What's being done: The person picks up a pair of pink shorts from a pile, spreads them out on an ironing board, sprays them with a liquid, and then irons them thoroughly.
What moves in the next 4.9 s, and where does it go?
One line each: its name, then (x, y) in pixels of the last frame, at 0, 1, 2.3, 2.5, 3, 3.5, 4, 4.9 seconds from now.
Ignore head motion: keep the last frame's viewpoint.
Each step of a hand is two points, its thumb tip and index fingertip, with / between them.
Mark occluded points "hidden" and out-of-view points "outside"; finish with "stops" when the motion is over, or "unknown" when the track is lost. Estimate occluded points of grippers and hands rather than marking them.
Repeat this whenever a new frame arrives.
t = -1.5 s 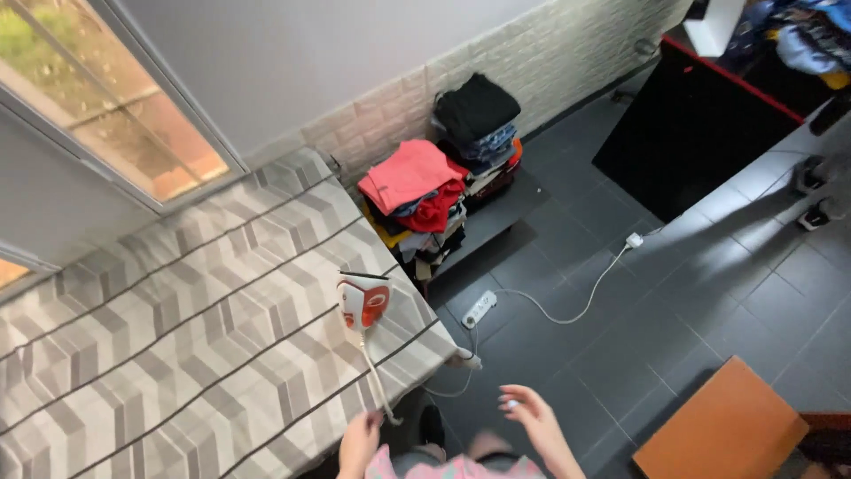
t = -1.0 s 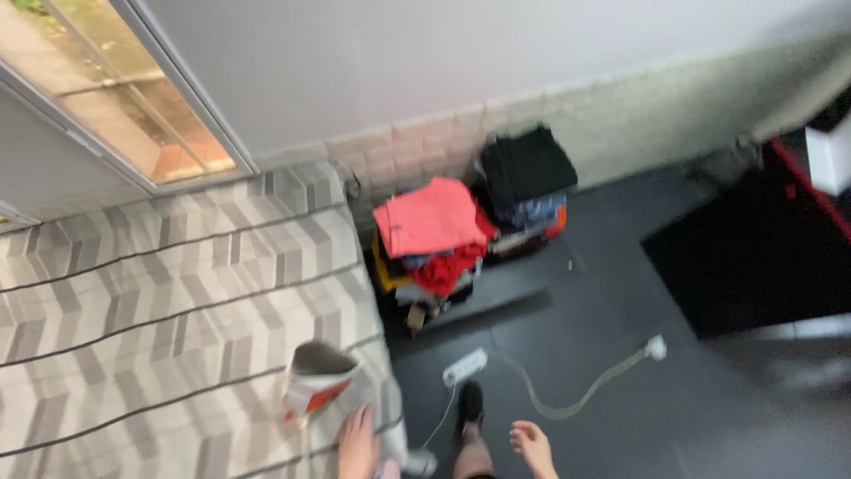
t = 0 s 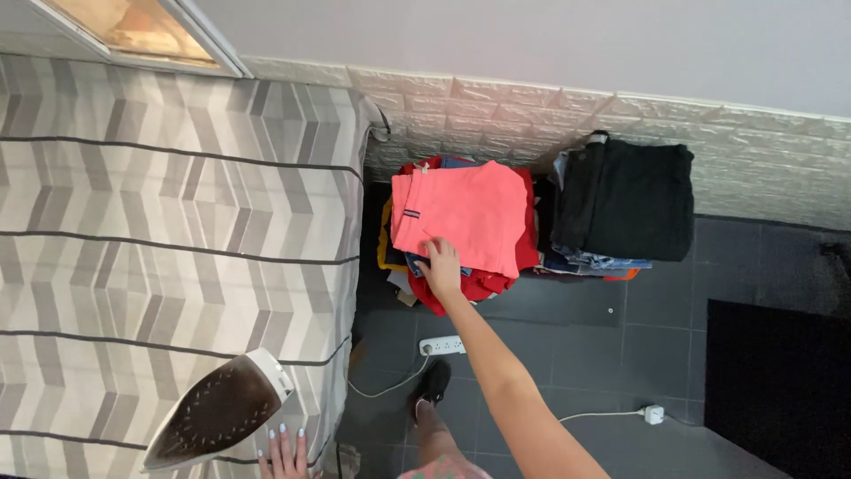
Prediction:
pink shorts: (461, 217) (479, 217) outside outside outside outside outside outside
left hand: (327, 463)/(302, 424) (329, 464)/(306, 417) outside outside outside outside outside outside
right hand: (418, 258)/(425, 247) (476, 224)/(481, 231) outside outside outside outside outside (81, 401)/(71, 391)

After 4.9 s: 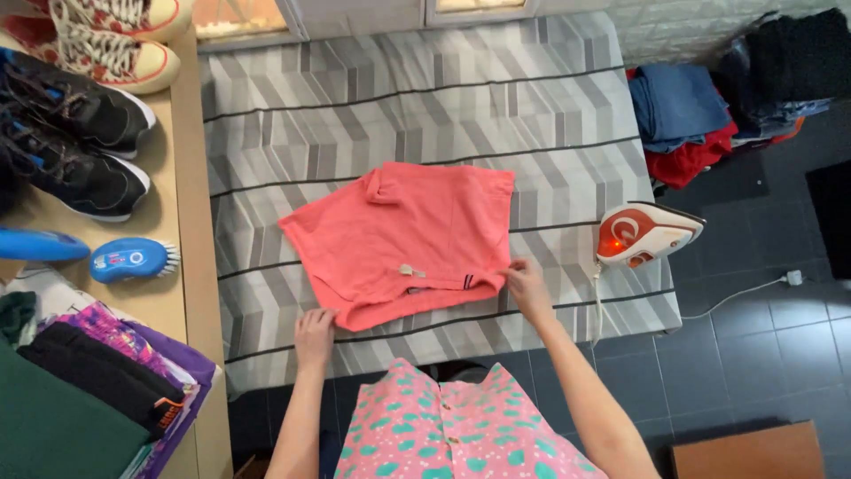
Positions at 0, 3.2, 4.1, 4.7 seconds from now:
pink shorts: (406, 241) (385, 259) stops
blue spray bottle: (36, 245) (294, 262) (479, 340) (525, 362)
left hand: (330, 318)/(333, 310) (294, 412)/(286, 405) (338, 337)/(329, 332) (339, 351)/(327, 327)
right hand: (507, 278)/(499, 271) (180, 245)/(179, 246) (420, 305)/(433, 307) (504, 298)/(509, 286)

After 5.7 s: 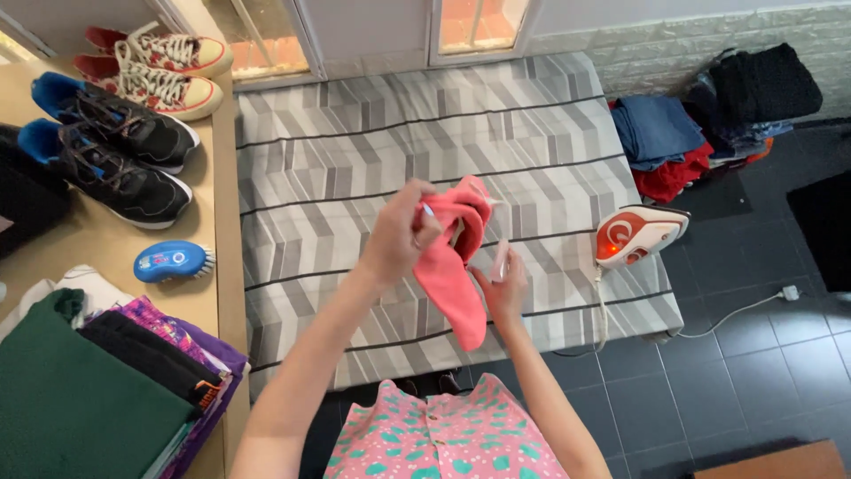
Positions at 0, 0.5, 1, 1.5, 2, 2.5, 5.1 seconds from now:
pink shorts: (452, 255) (412, 261) (404, 286) (415, 237) (413, 229) stops
blue spray bottle: (503, 270) (462, 305) (568, 249) (552, 217) (519, 314) (523, 339) (97, 243)
left hand: (430, 221)/(436, 200) (392, 199)/(410, 195) (291, 280)/(285, 265) (323, 193)/(304, 182) (332, 323)/(311, 309) (337, 362)/(314, 345) (328, 396)/(317, 369)
right hand: (471, 270)/(505, 253) (420, 285)/(449, 262) (539, 242)/(548, 233) (511, 160)/(523, 151) (471, 247)/(465, 234) (465, 280)/(479, 277) outside

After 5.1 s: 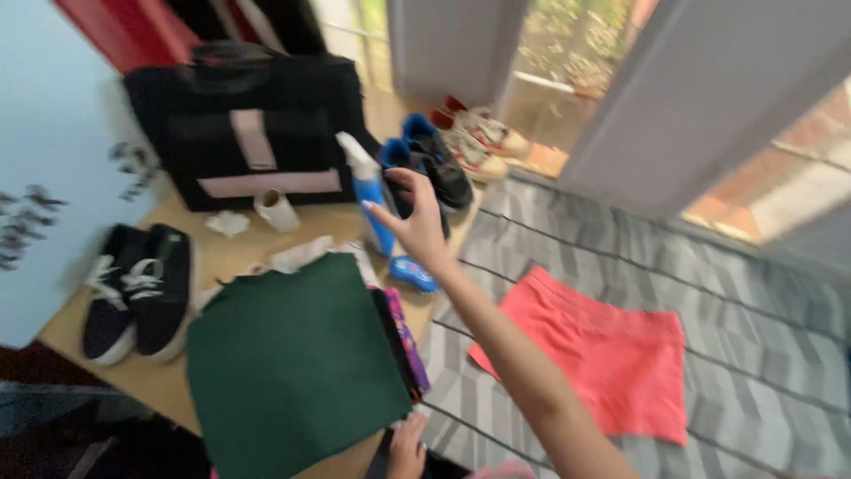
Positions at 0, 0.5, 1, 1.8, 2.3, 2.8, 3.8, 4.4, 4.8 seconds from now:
pink shorts: (592, 357) (592, 357) (592, 357) (592, 357) (599, 341) (671, 317) (613, 384) stops
left hand: (426, 445)/(431, 413) (434, 404)/(439, 394) (525, 406)/(526, 398) (544, 312)/(534, 298) (532, 289)/(514, 277) (590, 269)/(583, 258) (532, 426)/(536, 402) (542, 392)/(533, 384) (531, 318)/(530, 302)

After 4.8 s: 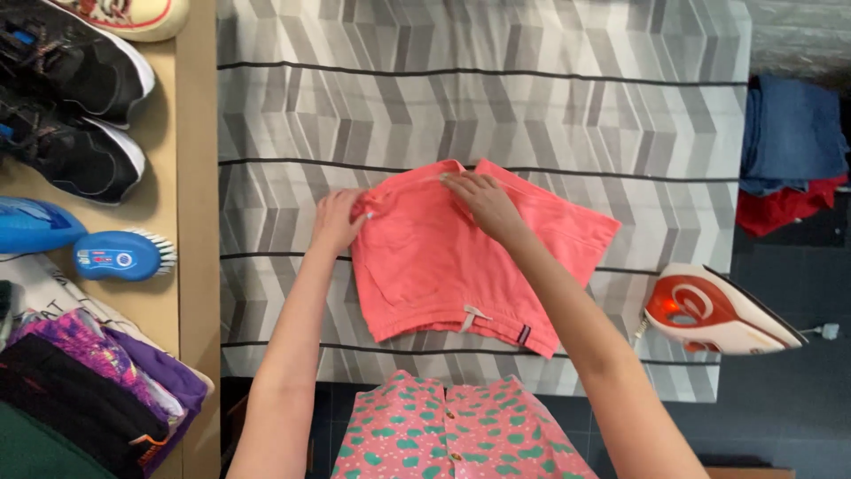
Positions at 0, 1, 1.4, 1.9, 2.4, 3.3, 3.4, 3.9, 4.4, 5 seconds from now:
red and white iron: (718, 313) (718, 313) (718, 313) (718, 313) (718, 313) (720, 302) (687, 298) (524, 274) (514, 262) (562, 259)
left hand: (363, 211)/(357, 189) (364, 219)/(343, 214) (358, 213)/(343, 196) (490, 176)/(480, 159) (504, 236)/(514, 215) (465, 315)/(481, 302) (461, 313)/(477, 299) (468, 311)/(465, 278) stops
right hand: (477, 204)/(451, 179) (477, 190)/(481, 171) (565, 191)/(575, 180) (594, 235)/(610, 231) (569, 258)/(586, 241) (676, 311)/(694, 317) (666, 310)/(680, 314) (510, 270)/(517, 280) (501, 253)/(506, 265) (553, 251)/(555, 256)

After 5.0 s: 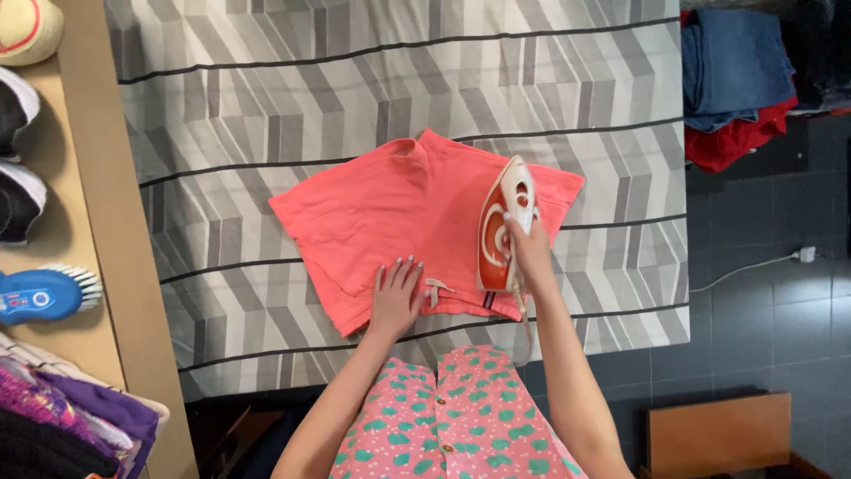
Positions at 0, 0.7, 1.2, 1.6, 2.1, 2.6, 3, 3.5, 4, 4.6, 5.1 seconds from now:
red and white iron: (508, 225) (530, 239) (513, 234) (537, 238) (521, 233) (527, 243) (521, 235) (466, 218) (473, 230) (481, 249) (514, 216)
left hand: (429, 290)/(424, 260) (444, 257)/(438, 224) (453, 264)/(437, 228) (452, 265)/(438, 228) (460, 283)/(436, 229) unknown
right hand: (498, 218)/(504, 223) (528, 230)/(528, 239) (516, 223)/(515, 236) (536, 227)/(533, 237) (522, 221)/(520, 235) (530, 229)/(527, 239) (516, 230)/(522, 235) (451, 212)/(465, 224) (455, 224)/(472, 236) (476, 245)/(487, 246) (499, 222)/(514, 220)

